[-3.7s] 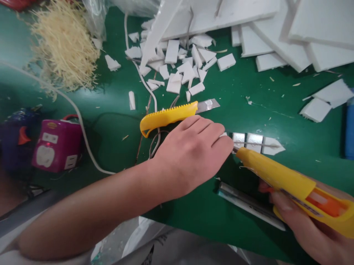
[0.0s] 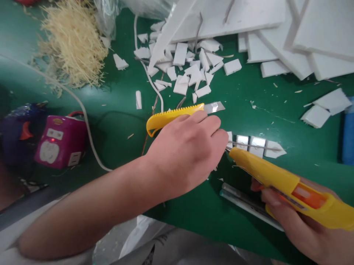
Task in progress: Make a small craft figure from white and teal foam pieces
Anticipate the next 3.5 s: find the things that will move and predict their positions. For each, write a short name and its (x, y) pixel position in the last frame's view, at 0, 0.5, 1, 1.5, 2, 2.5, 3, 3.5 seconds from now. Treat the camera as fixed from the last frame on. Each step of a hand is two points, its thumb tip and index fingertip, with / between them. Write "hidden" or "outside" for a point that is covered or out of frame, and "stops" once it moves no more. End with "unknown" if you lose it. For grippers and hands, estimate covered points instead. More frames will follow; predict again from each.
left hand: (213, 140)/(207, 150) (213, 139)/(206, 150) (213, 140)/(206, 150) (213, 139)/(206, 150) (213, 139)/(205, 152) (213, 141)/(206, 153) (213, 141)/(211, 146) (213, 140)/(229, 126)
right hand: (263, 188)/(263, 197) (261, 186)/(257, 189) (252, 194)/(254, 187) (259, 186)/(272, 204) (266, 188)/(274, 205) (261, 186)/(270, 201) (262, 187)/(270, 199) (263, 188)/(264, 198)

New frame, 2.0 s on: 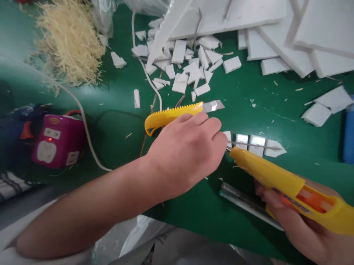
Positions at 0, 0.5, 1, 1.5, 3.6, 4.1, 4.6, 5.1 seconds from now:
yellow hot glue gun: (293, 188) (292, 188) (291, 188) (292, 189) outside outside outside outside
left hand: (212, 138)/(204, 151) (212, 139)/(205, 152) (211, 140)/(210, 145) (213, 139)/(229, 125) (262, 193)/(238, 194) (255, 197)/(237, 203) (277, 219)/(297, 190) outside/(294, 226)
right hand: (266, 188)/(274, 205) (260, 186)/(270, 200) (262, 187)/(270, 199) (262, 188)/(264, 198) (335, 202)/(298, 188) (332, 202)/(303, 188) outside/(308, 186) (321, 201)/(320, 215)

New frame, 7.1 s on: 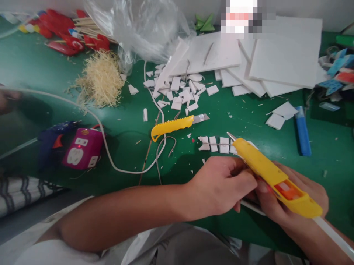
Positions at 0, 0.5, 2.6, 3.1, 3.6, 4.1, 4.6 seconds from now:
yellow hot glue gun: (275, 178) hidden outside outside outside stops
left hand: (252, 178)/(257, 188) (243, 175)/(251, 181) (243, 192)/(256, 196) (244, 192)/(255, 195) (245, 203)/(239, 191) (237, 193)/(234, 191) (229, 154)/(230, 144)

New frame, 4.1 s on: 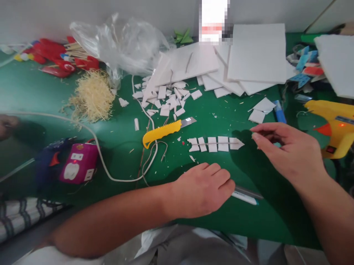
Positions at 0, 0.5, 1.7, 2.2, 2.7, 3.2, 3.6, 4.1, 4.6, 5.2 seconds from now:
left hand: (226, 188)/(224, 186) (213, 152)/(214, 142) (215, 150)/(218, 145) (215, 150)/(217, 145) (215, 149)/(219, 144) (211, 149)/(214, 144) (207, 147)/(207, 144) (207, 147)/(206, 145) (205, 147)/(209, 140) (202, 146)/(209, 134)
right hand: (251, 133)/(249, 132) (243, 143)/(241, 139) (231, 147)/(228, 146) (232, 147)/(227, 146) (232, 146)/(227, 144) (228, 149)/(227, 144) (219, 152)/(217, 146) (219, 150)/(218, 145) (219, 152)/(214, 145) (230, 148)/(227, 136)

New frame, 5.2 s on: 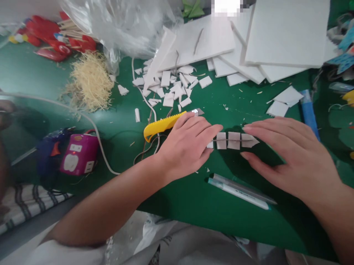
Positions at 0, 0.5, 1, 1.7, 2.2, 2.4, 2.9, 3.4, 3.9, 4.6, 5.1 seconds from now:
yellow utility knife: (172, 121) (172, 121) (172, 121) (172, 121) (175, 121) (175, 121) (179, 121) (179, 122) (185, 137) (185, 132) (187, 138)
segmented white foam fish figure: (226, 141) (226, 141) (226, 141) (226, 141) (226, 141) (226, 141) (226, 141) (226, 141) (226, 141) (222, 136) (220, 134)
left hand: (211, 143)/(220, 129) (211, 143)/(213, 137) (208, 143)/(218, 121) (210, 142)/(219, 124) (166, 123)/(168, 124) (172, 126)/(172, 122) (183, 122)/(180, 114) (186, 128)/(186, 116) (192, 146)/(191, 130) (189, 134)/(193, 119) (191, 140)/(187, 139)
right hand: (244, 146)/(244, 132) (254, 144)/(258, 128) (253, 142)/(255, 129) (257, 141)/(257, 128) (264, 139)/(258, 133) (257, 144)/(256, 135) (254, 145)/(252, 137) (252, 143)/(251, 135) (253, 146)/(248, 136) (247, 142)/(243, 135) (247, 149)/(242, 138)

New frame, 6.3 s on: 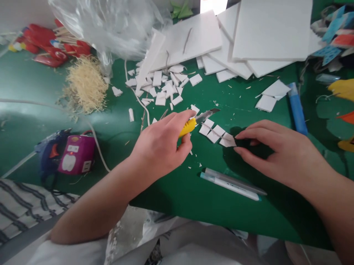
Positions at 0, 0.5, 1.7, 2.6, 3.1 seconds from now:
yellow utility knife: (186, 129) (213, 174) (221, 164) stops
left hand: (184, 132)/(193, 114) (205, 164)/(215, 152) (212, 156)/(223, 138) stops
right hand: (237, 145)/(236, 142) (245, 136)/(240, 133) (245, 140)/(240, 144) (264, 126)/(261, 118) (243, 136)/(239, 140)

